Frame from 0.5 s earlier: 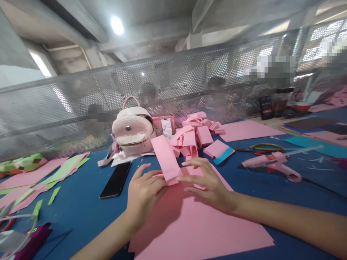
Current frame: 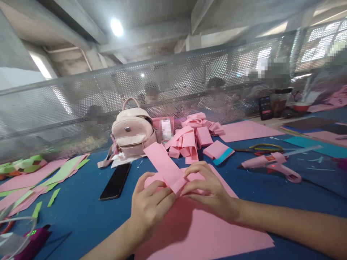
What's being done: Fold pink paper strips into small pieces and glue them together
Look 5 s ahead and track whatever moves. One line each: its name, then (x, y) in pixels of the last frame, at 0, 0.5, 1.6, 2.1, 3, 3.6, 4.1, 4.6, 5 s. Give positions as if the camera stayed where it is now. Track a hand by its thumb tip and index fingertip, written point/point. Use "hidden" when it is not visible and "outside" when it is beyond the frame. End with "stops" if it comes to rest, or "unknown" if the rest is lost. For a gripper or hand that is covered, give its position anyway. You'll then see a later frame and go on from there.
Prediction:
folded pink paper piece: (169, 172) (169, 172) (170, 170) (172, 168) (176, 171) (174, 179) (178, 185) (174, 181) (169, 189)
left hand: (171, 189)/(175, 196) (172, 189)/(178, 198) (173, 187)/(178, 194) (173, 187)/(178, 190) (161, 183)/(172, 179) (193, 224)/(201, 212) (170, 184)/(158, 163) (159, 184)/(160, 171) (159, 180)/(160, 181)
right hand: (185, 193)/(182, 194) (185, 191)/(184, 194) (186, 187)/(185, 189) (188, 176)/(191, 179) (191, 164)/(194, 164) (184, 183)/(180, 161) (184, 181)/(180, 163) (186, 177)/(183, 162) (182, 197)/(175, 170)

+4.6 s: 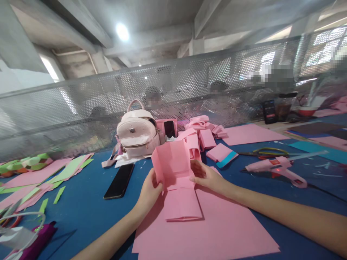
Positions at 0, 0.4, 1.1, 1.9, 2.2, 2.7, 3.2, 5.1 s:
folded pink paper piece: (177, 182) (173, 190) (171, 194) (178, 188) (180, 189) (179, 186) (179, 179) (189, 185)
left hand: (162, 184)/(164, 172) (162, 180)/(163, 182) (162, 184)/(164, 185) (167, 192)/(173, 175) (177, 197)/(176, 177) (172, 188)/(168, 171) (168, 181)/(161, 171) (176, 190)/(173, 174)
right hand: (189, 179)/(186, 164) (186, 198)/(179, 171) (187, 205)/(176, 174) (195, 177)/(185, 170) (194, 164)/(186, 162) (189, 185)/(183, 166) (191, 170)/(186, 162) (196, 172)/(191, 167)

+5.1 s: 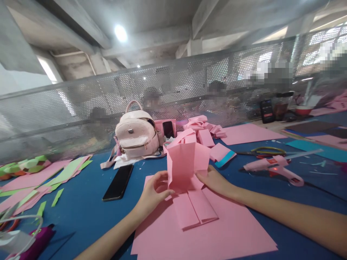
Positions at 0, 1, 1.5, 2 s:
folded pink paper piece: (188, 186) (181, 186) (183, 185) (184, 176)
left hand: (175, 191)/(172, 174) (172, 192)/(169, 176) (171, 191)/(160, 165) (183, 205)/(189, 195)
right hand: (195, 172)/(189, 168) (193, 188)/(183, 172) (193, 185)/(186, 166) (194, 178)/(187, 166)

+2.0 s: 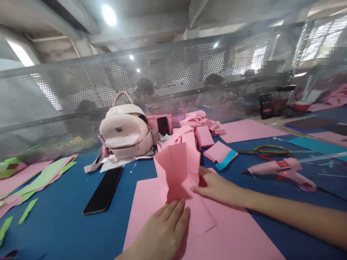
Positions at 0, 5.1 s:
folded pink paper piece: (182, 184) (168, 183)
pink hot glue gun: (282, 169) (224, 211)
left hand: (181, 224)/(188, 209) (174, 219)/(185, 205)
right hand: (193, 187)/(185, 171) (231, 219)/(219, 215)

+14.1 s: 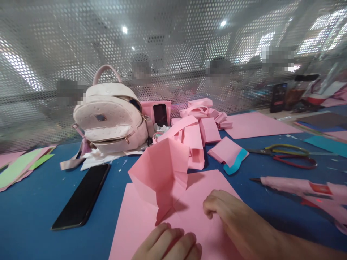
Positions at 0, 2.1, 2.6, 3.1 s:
right hand: (224, 229)/(207, 219) (230, 222)/(204, 209) (223, 219)/(198, 199) (222, 213)/(199, 196)

